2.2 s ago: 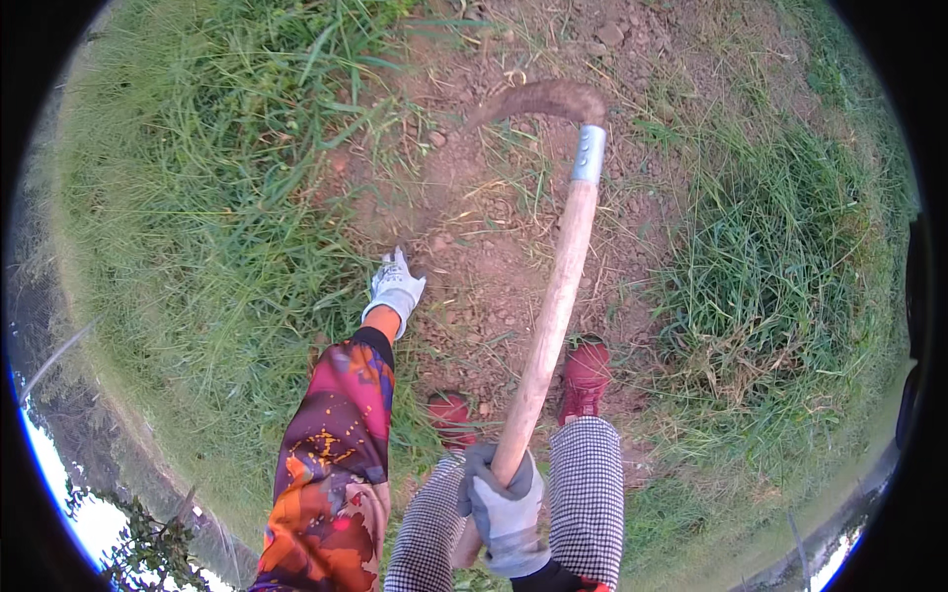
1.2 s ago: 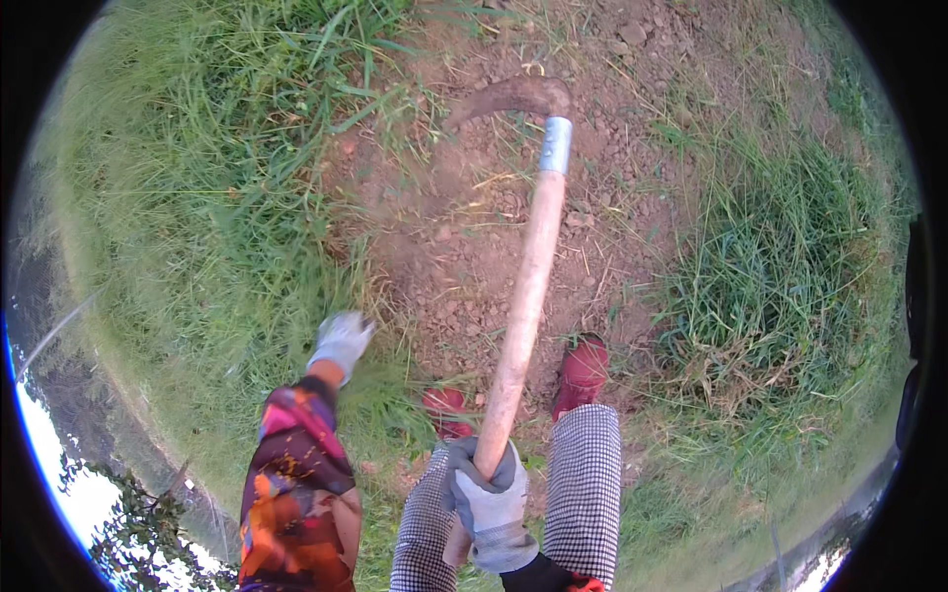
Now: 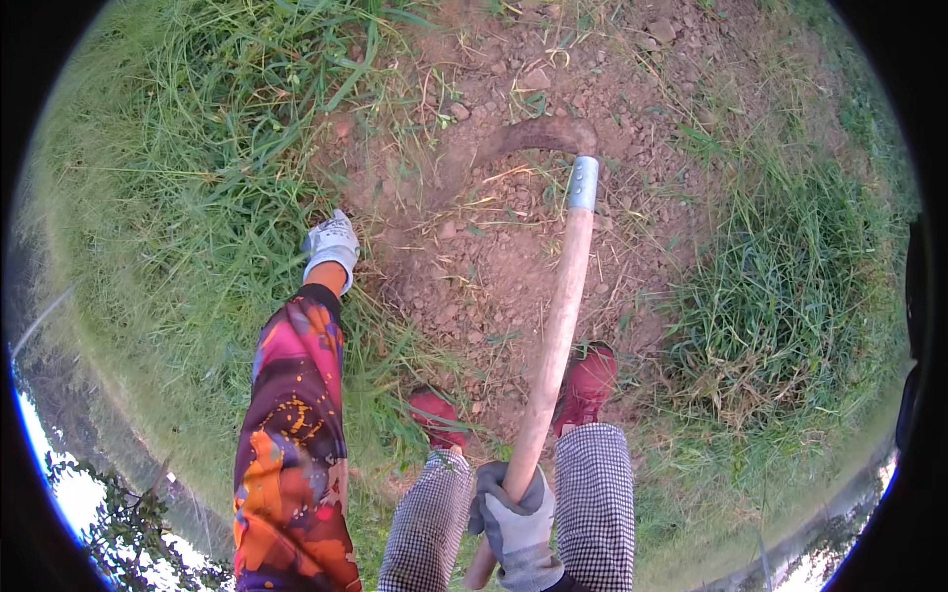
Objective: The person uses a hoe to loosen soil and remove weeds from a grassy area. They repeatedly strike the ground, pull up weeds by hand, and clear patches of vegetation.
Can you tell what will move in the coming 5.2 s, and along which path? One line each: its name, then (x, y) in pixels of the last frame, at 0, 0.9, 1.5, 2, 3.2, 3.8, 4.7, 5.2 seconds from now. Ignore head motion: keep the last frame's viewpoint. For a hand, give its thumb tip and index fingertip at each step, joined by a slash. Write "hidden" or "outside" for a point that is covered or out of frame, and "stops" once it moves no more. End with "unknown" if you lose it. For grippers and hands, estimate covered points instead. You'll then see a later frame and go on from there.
wooden-handled hoe with curved blade: (566, 296) (563, 281) (579, 284) (558, 292) (558, 300) (547, 296) (594, 289) (600, 277)
bunch of grass and weeds: (329, 222) (308, 348) (347, 296) (332, 277) (247, 450) (372, 279) (273, 381) (219, 454)
left hand: (349, 246)/(336, 223) (316, 348)/(309, 331) (363, 320)/(355, 284) (354, 284)/(341, 277) (258, 481)/(248, 470) (383, 317)/(377, 281) (285, 386)/(277, 370) (220, 479)/(212, 466)
right hand: (479, 489)/(492, 472) (470, 492)/(476, 479) (481, 490)/(483, 476) (476, 489)/(482, 475) (467, 490)/(470, 482) (461, 488)/(464, 478) (489, 483)/(492, 470) (481, 476)/(486, 463)

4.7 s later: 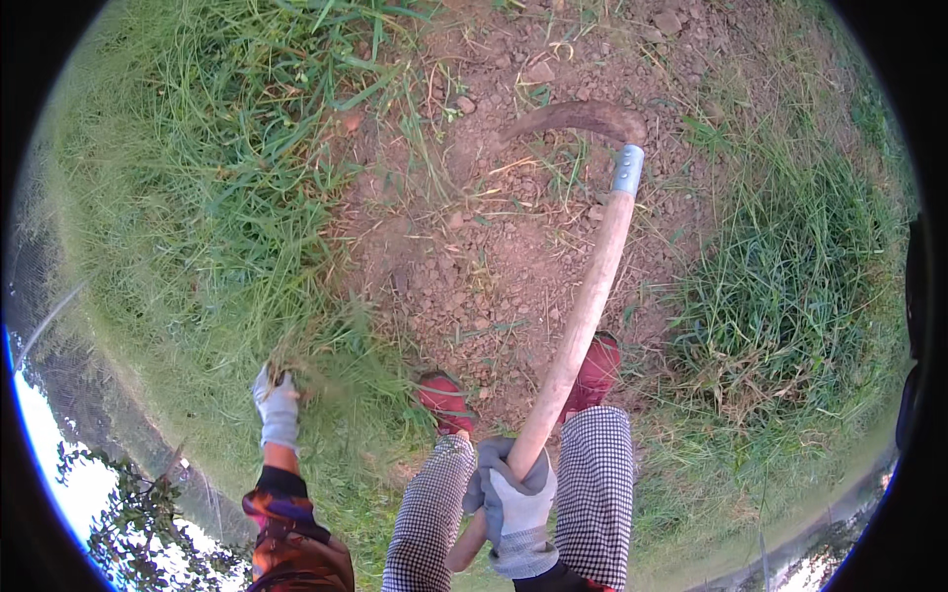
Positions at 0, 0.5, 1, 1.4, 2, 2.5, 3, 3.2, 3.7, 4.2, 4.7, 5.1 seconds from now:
wooden-handled hoe with curved blade: (598, 281) (603, 270) (586, 281) (567, 277) (576, 281) (577, 283) (580, 296) (576, 294) (575, 296) (576, 302) stops
bunch of grass and weeds: (293, 363) (237, 432) (383, 289) (351, 313) (370, 327) (339, 415) (380, 301) (376, 313) (383, 327) (326, 401) (303, 510) (367, 406)
left hand: (305, 368)/(298, 353) (237, 456)/(230, 444) (425, 307)/(401, 279) (396, 289)/(379, 290) (388, 338)/(380, 322) (350, 445)/(341, 427) (425, 317)/(379, 293) (424, 321)/(369, 308) (408, 317)/(390, 320) (321, 414)/(314, 412) (318, 516)/(311, 514) (369, 429)/(358, 403)
right hand: (492, 461)/(495, 450) (484, 453)/(489, 442) (483, 461)/(487, 451) (474, 464)/(477, 454) (475, 457)/(477, 450) (473, 455)/(481, 445) (476, 456)/(481, 446) (478, 458)/(479, 449) (475, 464)/(479, 453) (481, 460)/(482, 451) (475, 461)/(478, 451) (474, 460)/(473, 451)

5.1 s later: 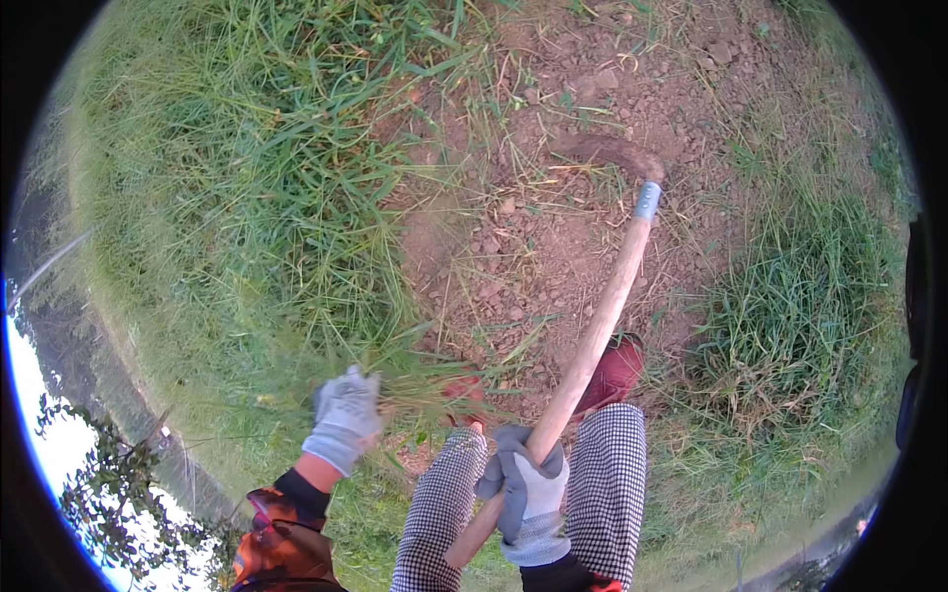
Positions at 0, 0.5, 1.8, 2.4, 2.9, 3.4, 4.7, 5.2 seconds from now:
wooden-handled hoe with curved blade: (618, 292) (638, 275) (622, 267) (667, 273) (669, 274) (671, 275) (654, 277) (642, 286)
bunch of grass and weeds: (378, 388) (467, 198) (444, 225) (513, 253) (495, 176) (511, 184) (511, 210) (287, 325)
left hand: (379, 413)/(368, 384) (519, 228)/(515, 198) (448, 256)/(432, 243) (499, 285)/(517, 231) (510, 201)/(492, 174) (516, 197)/(488, 183) (524, 228)/(506, 217) (295, 331)/(288, 323)
right hand: (506, 447)/(504, 437) (518, 450)/(519, 442) (512, 445)/(511, 436) (532, 440)/(530, 435) (550, 446)/(545, 435) (547, 451)/(546, 437) (533, 451)/(532, 440) (524, 456)/(528, 447)

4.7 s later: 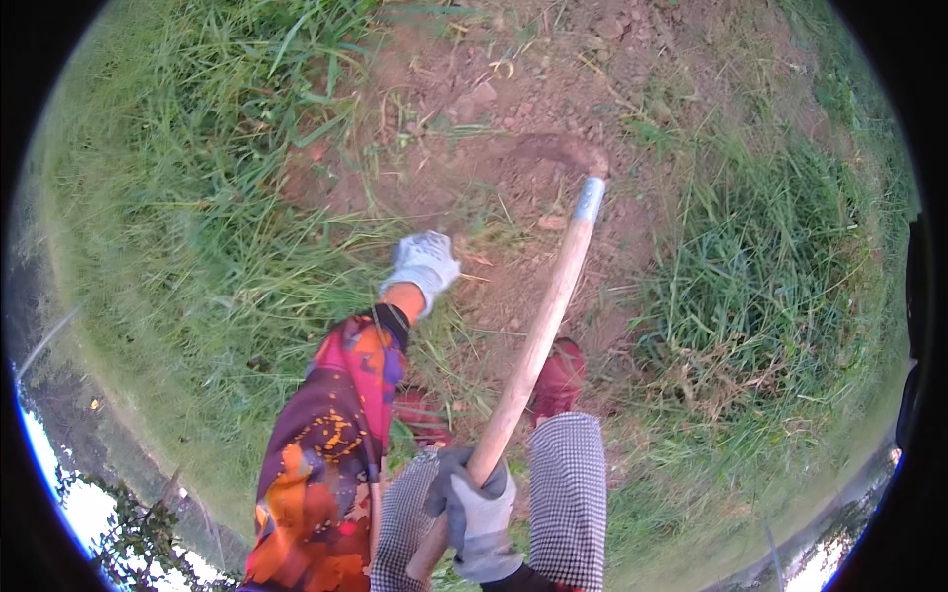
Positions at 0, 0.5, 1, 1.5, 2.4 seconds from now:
wooden-handled hoe with curved blade: (558, 293) (541, 304) (552, 293) (555, 299) (547, 311)
bunch of grass and weeds: (441, 244) (265, 371) (361, 260) (347, 255) (378, 280)
left hand: (454, 259)/(439, 250) (273, 375)/(267, 369) (368, 277)/(366, 252) (352, 264)/(329, 216) (375, 287)/(361, 278)

